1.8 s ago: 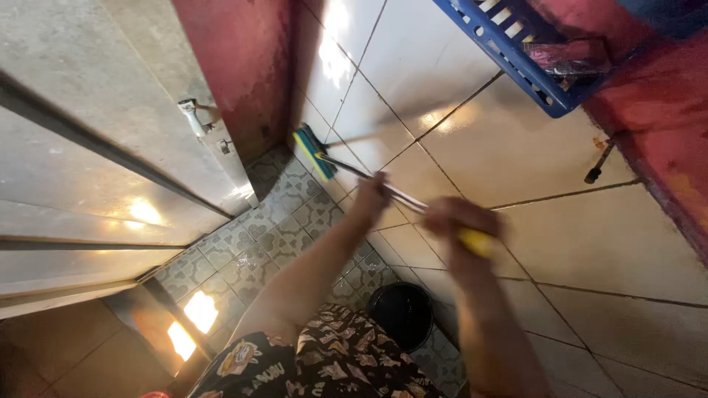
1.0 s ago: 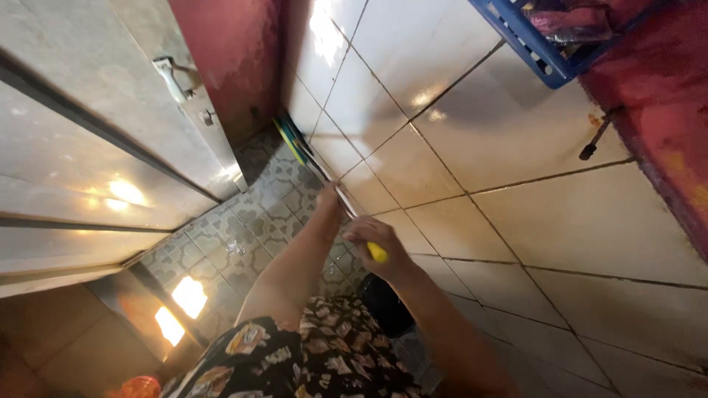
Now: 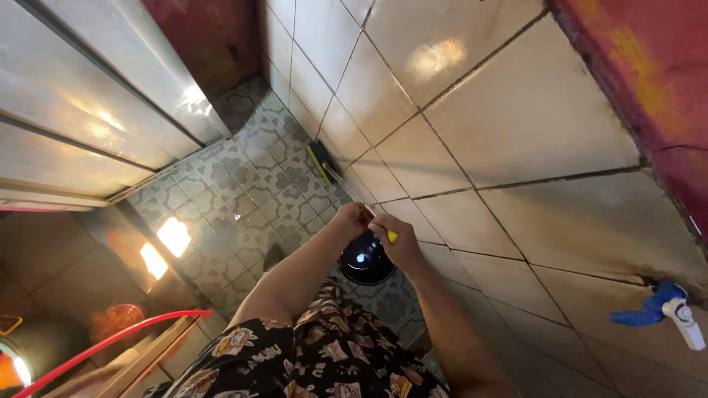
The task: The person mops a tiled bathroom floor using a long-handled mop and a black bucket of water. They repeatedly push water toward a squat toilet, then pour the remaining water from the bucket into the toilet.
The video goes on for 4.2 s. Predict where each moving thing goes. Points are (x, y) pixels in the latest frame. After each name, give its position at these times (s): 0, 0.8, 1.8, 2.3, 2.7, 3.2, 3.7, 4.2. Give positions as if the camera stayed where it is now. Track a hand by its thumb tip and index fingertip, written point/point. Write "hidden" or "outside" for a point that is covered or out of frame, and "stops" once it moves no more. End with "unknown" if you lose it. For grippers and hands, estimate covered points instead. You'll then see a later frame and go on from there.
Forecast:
long-handled mop with green and yellow head: (343, 188) (315, 142) (353, 166) (337, 169) (334, 186) (331, 172) (321, 147) (300, 134)
left hand: (366, 202)/(374, 208) (347, 154)/(343, 166) (388, 175)/(381, 189) (356, 180)/(357, 189) (354, 234)/(361, 212) (350, 215)/(356, 204) (353, 154)/(356, 162) (313, 167)/(313, 153)
right hand: (370, 224)/(371, 227) (318, 201)/(319, 201) (398, 201)/(398, 201) (357, 203)/(355, 201) (364, 230)/(355, 228) (348, 207)/(343, 206) (346, 152)/(344, 163) (329, 175)/(324, 180)

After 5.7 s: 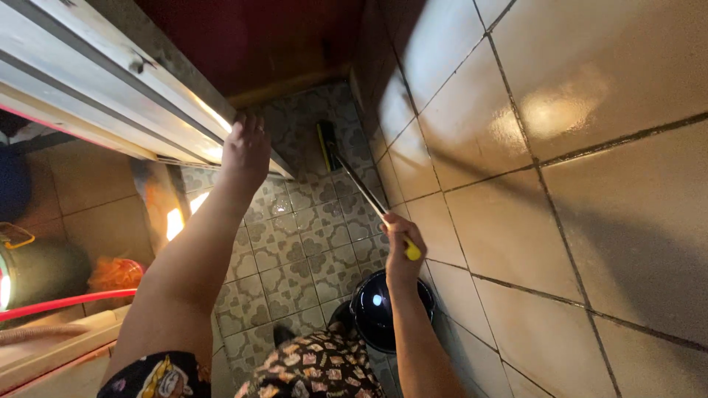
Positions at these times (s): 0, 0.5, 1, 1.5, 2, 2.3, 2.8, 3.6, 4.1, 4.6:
long-handled mop with green and yellow head: (363, 189) (320, 227) (326, 228) (305, 217) (284, 226) (241, 174) (247, 181) (334, 211) (337, 226) (313, 217)
silver metal door: (127, 83) (101, 133) (79, 148) (27, 154) (6, 182) outside (81, 141) (121, 104) (115, 131) (115, 131)
left hand: (265, 138)/(262, 135) (250, 184)/(255, 181) (233, 211)/(240, 201) (224, 217)/(235, 206) (230, 242)/(236, 234) (236, 234)/(241, 224) (245, 218)/(246, 210) (269, 175)/(263, 130) (329, 244)/(341, 215) (310, 256)/(321, 226)
right hand: (393, 221)/(389, 226) (326, 278)/(325, 276) (351, 269)/(345, 265) (340, 258)/(332, 270) (328, 265)/(320, 270) (283, 210)/(282, 206) (280, 206)/(286, 220) (368, 269)/(359, 270) (377, 282)/(370, 291) (352, 265)/(342, 258)

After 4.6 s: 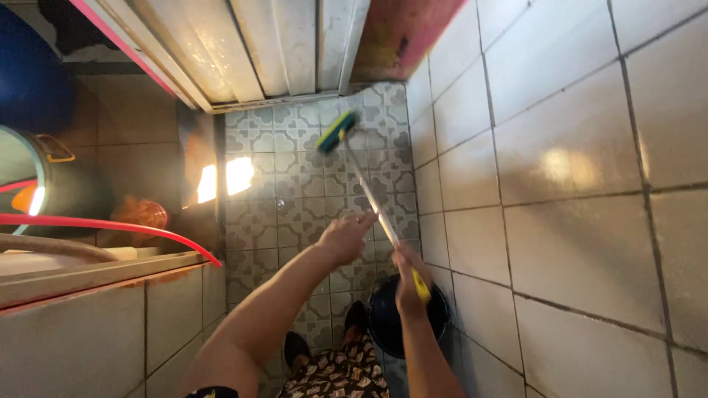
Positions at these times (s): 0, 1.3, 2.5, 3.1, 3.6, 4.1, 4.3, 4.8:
long-handled mop with green and yellow head: (373, 202) (298, 196) (323, 269) (376, 257) (378, 249) (357, 231) (330, 195) (392, 188)
left hand: (359, 240)/(376, 213) (333, 231)/(331, 223) (377, 292)/(368, 300) (409, 293)/(400, 298) (389, 288)/(402, 296) (379, 277)/(381, 274) (347, 243)/(350, 233) (424, 238)/(407, 232)
right hand: (404, 258)/(394, 249) (333, 246)/(326, 243) (400, 338)/(400, 354) (447, 335)/(447, 356) (445, 322)/(432, 339) (414, 303)/(403, 311) (372, 259)/(378, 260) (429, 237)/(410, 255)

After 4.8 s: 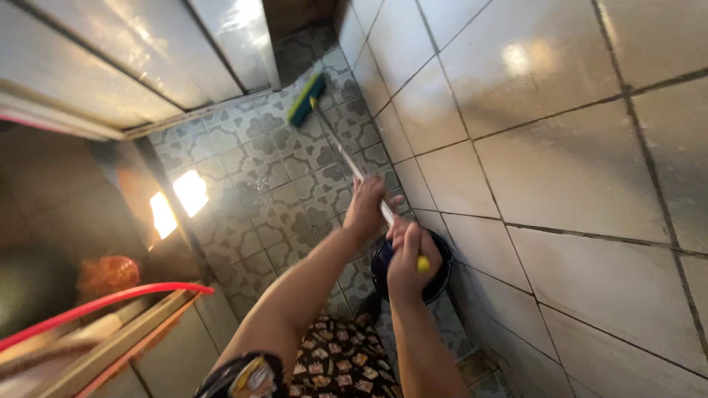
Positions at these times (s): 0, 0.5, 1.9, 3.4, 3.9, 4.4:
long-handled mop with green and yellow head: (351, 165) (387, 162) (353, 140) (373, 217) (350, 232) (329, 249)
left hand: (402, 200)/(384, 199) (402, 197)/(408, 199) (369, 183)/(371, 170) (386, 246)/(388, 239) (384, 242)/(381, 249) (357, 262)/(357, 257)
right hand: (405, 215)/(391, 240) (421, 228)/(416, 232) (393, 196)/(384, 190) (420, 294)/(413, 279) (399, 291)/(396, 286) (369, 313)/(368, 315)

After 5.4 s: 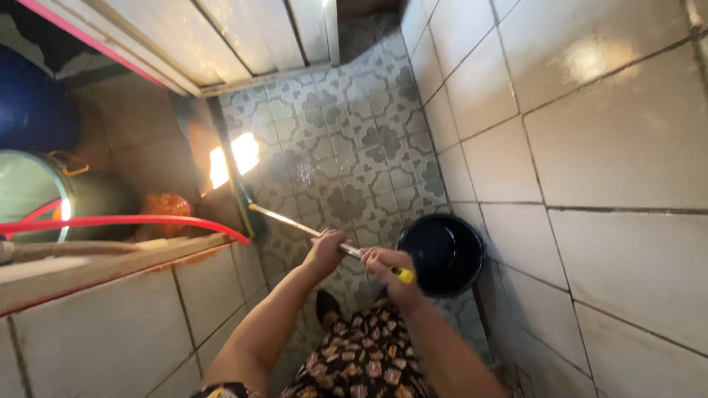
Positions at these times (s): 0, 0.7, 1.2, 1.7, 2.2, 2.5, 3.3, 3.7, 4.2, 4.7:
long-handled mop with green and yellow head: (310, 231) (350, 207) (395, 213) (425, 215) (436, 213) (414, 147) (433, 152) (420, 133) (420, 123) (430, 113)
left hand: (349, 251)/(347, 242) (385, 219)/(384, 223) (428, 239)/(423, 240) (457, 253)/(444, 249) (456, 240)/(455, 245) (430, 185)/(423, 179) (446, 197)/(443, 187) (430, 178)/(429, 169) (424, 181)/(434, 161) (427, 170)/(433, 151)
right hand: (367, 257)/(377, 280) (407, 255)/(401, 253) (436, 258)/(433, 276) (484, 262)/(477, 280) (509, 280)/(500, 302) (463, 208)/(454, 226) (477, 200)/(469, 198) (461, 177)/(455, 178) (450, 168)/(439, 170) (463, 157)/(453, 164)

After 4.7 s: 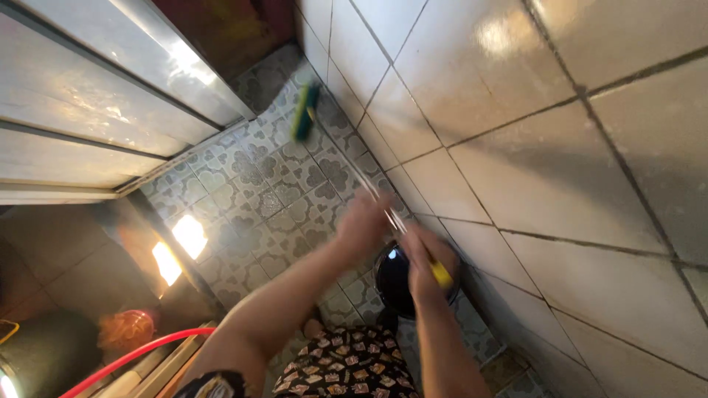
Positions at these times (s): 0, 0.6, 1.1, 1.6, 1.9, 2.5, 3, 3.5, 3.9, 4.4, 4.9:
long-handled mop with green and yellow head: (361, 177) (391, 220) (410, 233) (393, 223) (372, 188) (348, 152) (329, 159) (328, 185) (340, 237) (315, 253) (284, 253)
left hand: (379, 220)/(379, 202) (416, 258)/(421, 245) (441, 280)/(443, 270) (416, 267)/(420, 249) (386, 239)/(393, 227) (373, 204)/(372, 194) (341, 210)/(354, 201) (358, 223)/(355, 210) (371, 263)/(374, 257) (347, 279)/(344, 266) (317, 268)/(312, 257)
right hand: (405, 233)/(398, 240) (452, 286)/(442, 299) (479, 307)/(470, 321) (430, 294)/(421, 292) (416, 260)/(410, 259) (393, 217)/(384, 213) (364, 232)/(363, 239) (374, 243)/(368, 241) (394, 294)/(384, 292) (366, 305)/(362, 315) (324, 298)/(317, 295)

